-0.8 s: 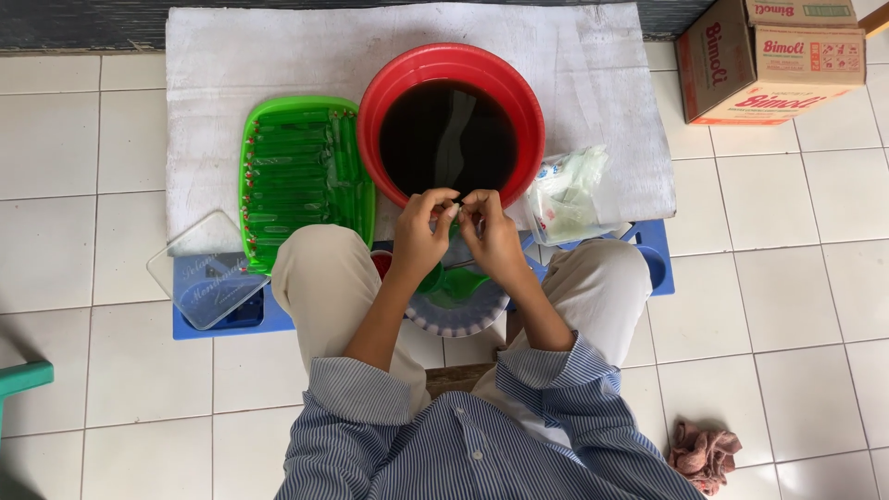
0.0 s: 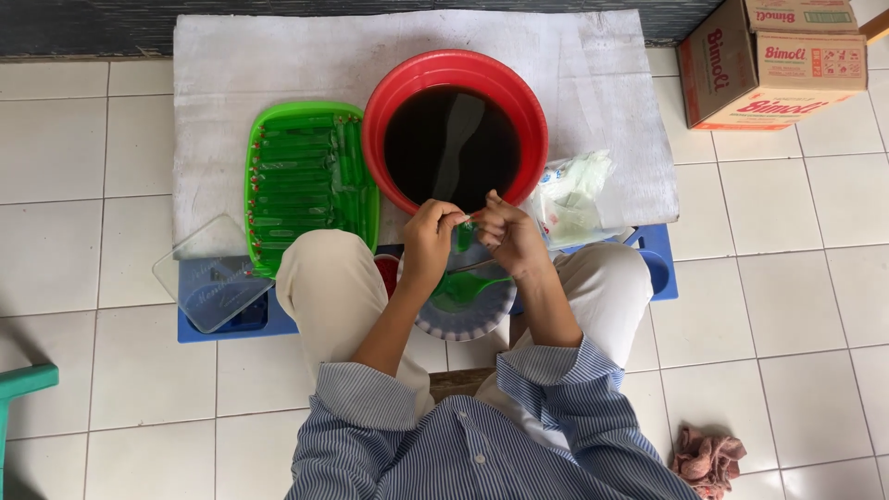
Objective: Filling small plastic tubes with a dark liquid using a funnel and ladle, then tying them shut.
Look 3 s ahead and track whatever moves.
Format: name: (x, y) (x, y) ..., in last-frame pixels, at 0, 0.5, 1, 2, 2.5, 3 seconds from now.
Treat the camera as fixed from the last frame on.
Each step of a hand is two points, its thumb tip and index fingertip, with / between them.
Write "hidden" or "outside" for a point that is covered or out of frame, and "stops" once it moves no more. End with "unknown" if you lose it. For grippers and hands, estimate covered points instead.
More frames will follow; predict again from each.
small plastic tube of dark green liquid: (464, 233) (464, 229) (460, 230) (451, 233) (355, 250) (220, 279)
left hand: (463, 209)/(460, 219) (468, 210)/(464, 222) (487, 222)/(480, 225) (444, 214)/(447, 211) (336, 233)/(340, 235) (214, 269)/(205, 269)
right hand: (490, 205)/(492, 195) (474, 210)/(485, 174) (475, 204)/(475, 202) (451, 217)/(461, 197) (351, 231)/(365, 222) (266, 241)/(266, 233)

